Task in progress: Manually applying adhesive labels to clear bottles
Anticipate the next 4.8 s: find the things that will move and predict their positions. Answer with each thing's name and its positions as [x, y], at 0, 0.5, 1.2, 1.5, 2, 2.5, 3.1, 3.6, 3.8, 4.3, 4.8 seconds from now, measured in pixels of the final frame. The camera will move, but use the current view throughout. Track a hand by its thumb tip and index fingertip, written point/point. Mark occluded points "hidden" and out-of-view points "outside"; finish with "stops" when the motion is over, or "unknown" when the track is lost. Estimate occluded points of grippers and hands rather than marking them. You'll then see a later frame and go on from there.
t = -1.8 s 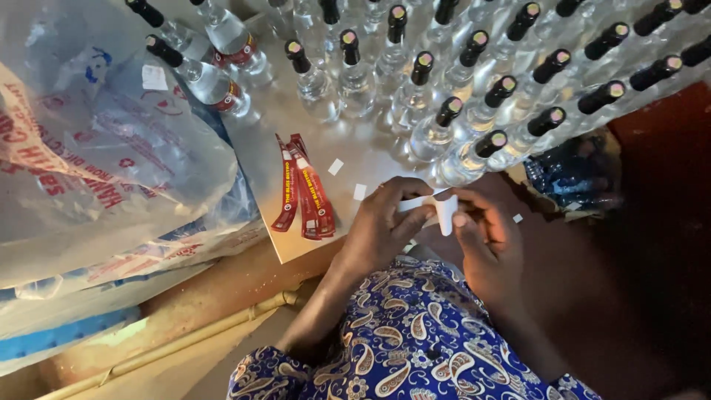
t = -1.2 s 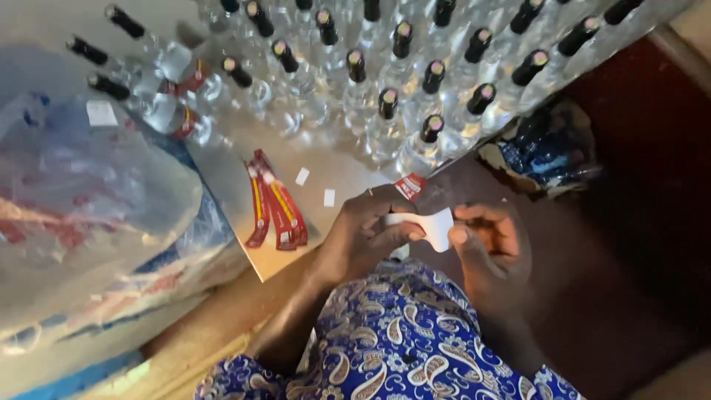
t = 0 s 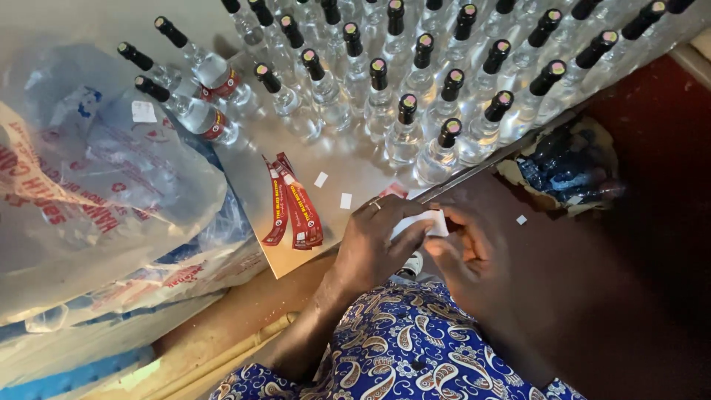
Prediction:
red adhesive label strip: [416, 222] [428, 214] [384, 153] [370, 163] [416, 205] [509, 206] [346, 186] [343, 209] [342, 213] [351, 215] [351, 214]
clear bottle with black cap: [437, 158] [437, 158] [437, 158] [437, 158] [437, 158] [433, 161] [352, 199] [331, 163] stops
left hand: [428, 220]/[423, 209] [430, 219]/[433, 211] [383, 192]/[377, 194] [355, 172]/[378, 157] [403, 214]/[412, 199] [456, 158]/[441, 139] [359, 166]/[343, 171] [311, 200]/[330, 208] [340, 204]/[338, 208] [348, 213]/[341, 211] [345, 211]/[340, 211]
right hand: [442, 232]/[442, 207] [503, 220]/[507, 215] [447, 215]/[458, 200] [430, 223]/[435, 208] [449, 200]/[456, 185] [563, 226]/[560, 218] [395, 149]/[406, 148] [388, 193]/[391, 196] [393, 195]/[398, 197] [388, 192]/[393, 195] [383, 192]/[386, 195]

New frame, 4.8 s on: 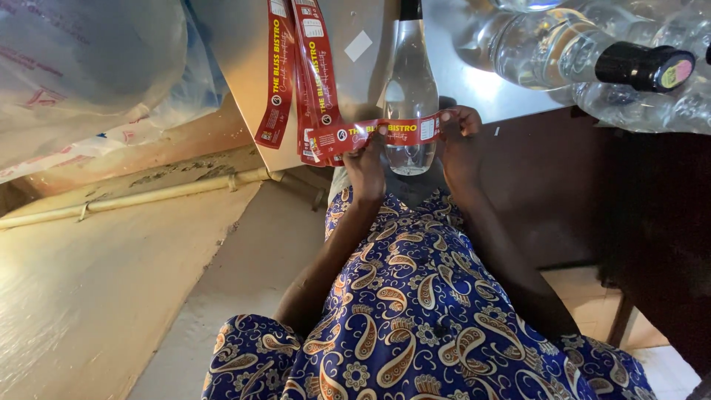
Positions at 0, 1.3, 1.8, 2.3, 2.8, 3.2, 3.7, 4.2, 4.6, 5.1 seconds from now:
red adhesive label strip: [389, 132] [366, 123] [391, 171] [451, 296] [529, 347] [545, 364] [532, 371] [512, 395] [499, 365] [430, 282]
clear bottle with black cap: [410, 98] [395, 101] [409, 149] [508, 307] [582, 353] [591, 370] [579, 376] [562, 383] [552, 356] [502, 274]
left hand: [384, 130]/[376, 124] [363, 135]/[364, 126] [376, 158]/[372, 133] [425, 251]/[427, 232] [507, 344]/[503, 337] [521, 351]/[510, 340] [507, 343]/[491, 329] [541, 371]/[505, 319] [472, 343]/[492, 284] [440, 256]/[428, 183]
right hand: [445, 112]/[447, 116] [417, 71]/[416, 89] [430, 32]/[428, 41] [679, 196]/[623, 186] outside/[689, 283] outside/[688, 319] outside/[676, 335] outside/[675, 361] outside/[685, 339] [700, 313]/[660, 274]

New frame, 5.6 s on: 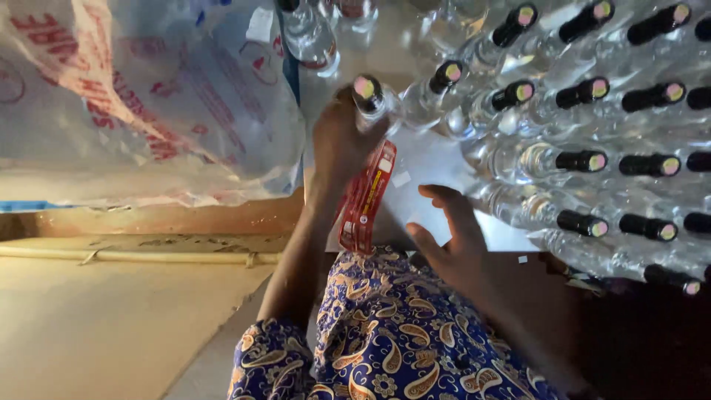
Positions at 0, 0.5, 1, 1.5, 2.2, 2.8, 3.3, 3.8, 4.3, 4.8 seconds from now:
clear bottle with black cap: [372, 109] [353, 30] [359, 32] stops
red adhesive label strip: [373, 191] [373, 191] [372, 192] [416, 193] [487, 275] [512, 326] [515, 344] [497, 336] [492, 345] [529, 356]
left hand: [397, 118]/[368, 99] [365, 23]/[346, 8] [353, 124]/[328, 100] [425, 172]/[437, 169] [493, 281]/[507, 267] [517, 346]/[537, 335] [522, 363]/[545, 349] [505, 352]/[520, 334] [525, 377]/[530, 366] [550, 374]/[556, 358]
right hand: [411, 229]/[426, 190] [401, 179]/[407, 172] [390, 156]/[396, 155] [445, 186]/[437, 181] [532, 299]/[534, 266] [572, 359]/[562, 330] [581, 382]/[589, 367] [586, 372]/[583, 358] [538, 358]/[523, 345] [550, 378]/[556, 361]

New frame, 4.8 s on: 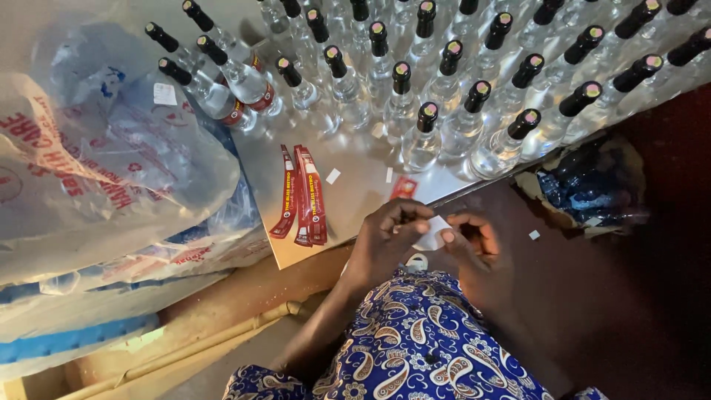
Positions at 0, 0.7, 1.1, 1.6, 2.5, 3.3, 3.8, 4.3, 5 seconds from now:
red adhesive label strip: [422, 224] [408, 226] [414, 232] [420, 231] [363, 205] [420, 208] [429, 227] [405, 213] [394, 185]
left hand: [420, 215]/[429, 207] [436, 240]/[437, 231] [438, 238]/[440, 232] [430, 234]/[431, 227] [291, 178]/[294, 177] [438, 229]/[436, 216] [437, 227]/[431, 214] [408, 215]/[408, 204] [368, 190]/[364, 174]
right hand: [444, 233]/[448, 220] [448, 233]/[454, 222] [462, 226]/[452, 223] [464, 229]/[461, 223] [428, 256]/[431, 244] [454, 217]/[463, 193] [464, 221]/[452, 204] [513, 210]/[503, 197] [449, 243]/[458, 225]

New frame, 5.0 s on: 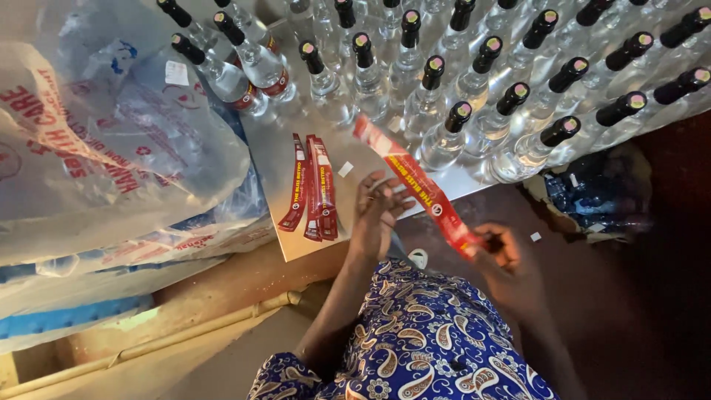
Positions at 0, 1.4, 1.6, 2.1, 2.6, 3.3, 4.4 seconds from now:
red adhesive label strip: [418, 187] [478, 212] [443, 182] [386, 167] [378, 190] [378, 198] [378, 201]
clear bottle with black cap: [441, 143] [415, 149] [379, 183] [391, 188] [392, 161] stops
left hand: [391, 190]/[385, 173] [432, 149]/[417, 138] [388, 156]/[375, 163] [410, 169]/[392, 172] [379, 192]/[373, 205] [378, 194]/[370, 188] [377, 195]/[373, 192]
right hand: [472, 250]/[482, 232] [523, 213]/[516, 201] [504, 182]/[510, 171] [456, 170]/[452, 169] [434, 190]/[436, 193] [430, 189]/[429, 194] [421, 188]/[422, 194]

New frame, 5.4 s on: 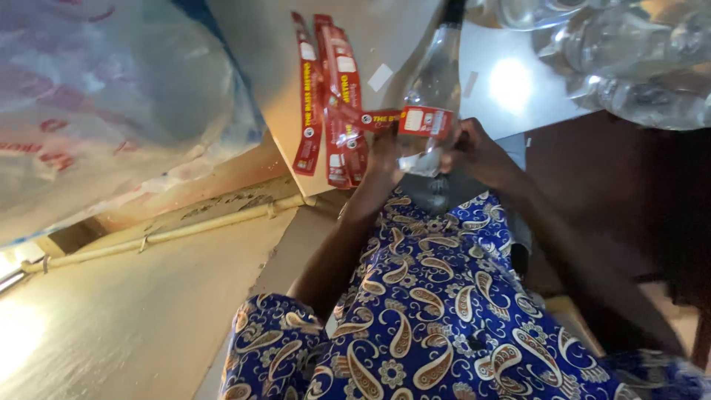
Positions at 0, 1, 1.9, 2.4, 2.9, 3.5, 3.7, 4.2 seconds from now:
red adhesive label strip: [398, 119] [434, 202] [453, 280] [462, 286] [451, 290] [434, 271] [427, 255] hidden
clear bottle with black cap: [431, 100] [462, 201] [505, 317] [513, 327] [502, 336] [474, 319] [463, 294] [270, 89]
left hand: [413, 136]/[406, 132] [425, 161]/[429, 148] [445, 284]/[431, 272] [455, 287]/[453, 277] [470, 291]/[443, 266] [395, 297]/[426, 245] [390, 254]/[407, 219] [351, 105]/[312, 27]
right hand: [444, 149]/[457, 130] [574, 110]/[522, 100] [693, 287]/[630, 267] outside/[653, 290] [698, 329]/[640, 305] [700, 306]/[641, 279] [695, 276]/[633, 262] [319, 166]/[312, 78]

